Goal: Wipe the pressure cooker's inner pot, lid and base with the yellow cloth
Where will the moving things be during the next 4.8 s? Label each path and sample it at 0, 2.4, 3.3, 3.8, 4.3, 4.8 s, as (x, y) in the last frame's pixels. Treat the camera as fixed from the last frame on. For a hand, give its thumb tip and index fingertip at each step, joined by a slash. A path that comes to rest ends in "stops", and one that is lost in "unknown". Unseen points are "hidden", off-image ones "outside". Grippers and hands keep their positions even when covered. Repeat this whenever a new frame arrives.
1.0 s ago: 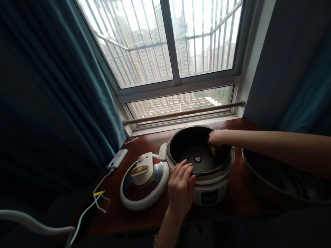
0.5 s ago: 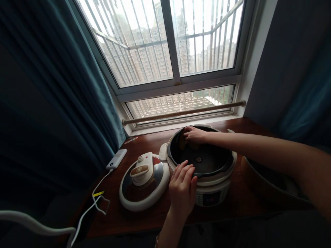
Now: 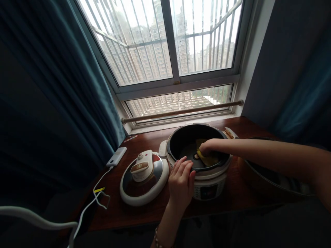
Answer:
yellow cloth with dark backing: hidden (184, 148) (167, 141) (177, 165) (209, 168) (201, 161)
left hand: (192, 172)/(195, 164) (189, 146)/(188, 144) (164, 145)/(167, 145) (174, 173)/(176, 172) (213, 187)/(214, 172) (191, 177)/(189, 163)

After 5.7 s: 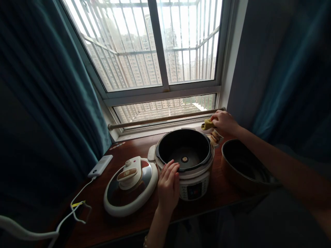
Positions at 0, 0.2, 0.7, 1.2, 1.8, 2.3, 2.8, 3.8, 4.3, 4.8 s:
yellow cloth with dark backing: (209, 124) (202, 139) (180, 125) (178, 127) (197, 161) (192, 160) (213, 191) outside outside (181, 185)
left hand: (176, 175)/(181, 166) (176, 175)/(181, 166) (176, 175)/(181, 165) (175, 175)/(180, 166) (176, 175)/(181, 166) (179, 177)/(181, 164) (198, 220)/(193, 203) outside/(168, 246) unknown
right hand: (214, 120)/(211, 121) (203, 138)/(202, 140) (183, 125)/(182, 124) (182, 129)/(179, 128) (193, 160)/(194, 160) (198, 168)/(194, 166) (219, 198)/(218, 187) outside/(199, 238) (207, 237)/(197, 237) (203, 234)/(195, 240)

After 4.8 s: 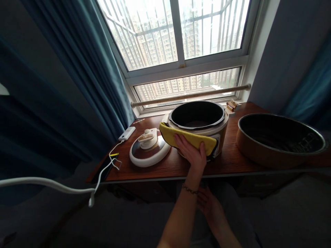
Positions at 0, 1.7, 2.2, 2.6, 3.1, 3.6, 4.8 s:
yellow cloth with dark backing: (188, 141) hidden hidden (176, 141) (192, 143) (211, 149) hidden
right hand: (206, 186)/(199, 190) (195, 192)/(192, 194) (196, 188)/(193, 190) (192, 191)/(190, 193) (195, 166)/(204, 149) (207, 144)/(225, 137) unknown

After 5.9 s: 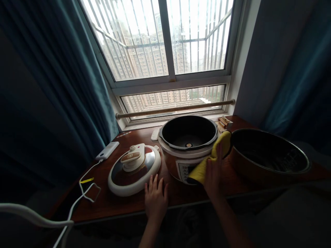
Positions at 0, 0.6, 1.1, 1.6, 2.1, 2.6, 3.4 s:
yellow cloth with dark backing: (212, 158) (212, 132) (179, 158) (185, 157) (167, 137) (177, 118) (208, 128)
left hand: (167, 186)/(164, 179) (166, 186)/(164, 180) (153, 187)/(148, 175) (188, 164)/(178, 149) (160, 135)/(162, 129) (171, 114)/(168, 115) (205, 116)/(204, 122)
right hand: (209, 158)/(218, 144) (207, 123)/(205, 124) (171, 149)/(177, 150) (215, 162)/(209, 154) (223, 184)/(219, 177) (221, 186)/(216, 181) (220, 187)/(216, 181)

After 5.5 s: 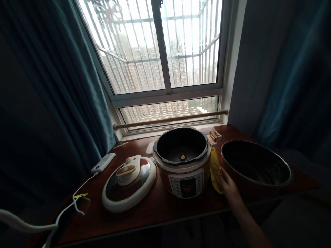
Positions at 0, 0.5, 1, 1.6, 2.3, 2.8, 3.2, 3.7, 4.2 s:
copper-colored inner pot with black interior: (255, 167) (255, 167) (255, 167) (256, 168) (286, 161) (252, 126) (185, 117) (181, 127) (179, 133)
right hand: (219, 172)/(218, 165) (280, 147)/(273, 150) (283, 151)/(279, 151) (288, 151)/(278, 151) unknown

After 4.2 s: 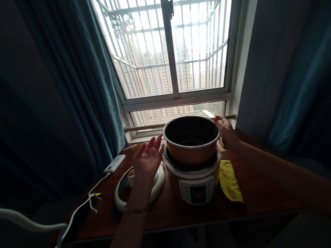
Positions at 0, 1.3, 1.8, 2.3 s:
copper-colored inner pot with black interior: (191, 140) (192, 152) stops
left hand: (147, 143)/(154, 138) (150, 158)/(156, 154) (150, 160)/(155, 156) (151, 162)/(158, 154)
right hand: (214, 119)/(215, 117) (212, 129)/(211, 132) unknown

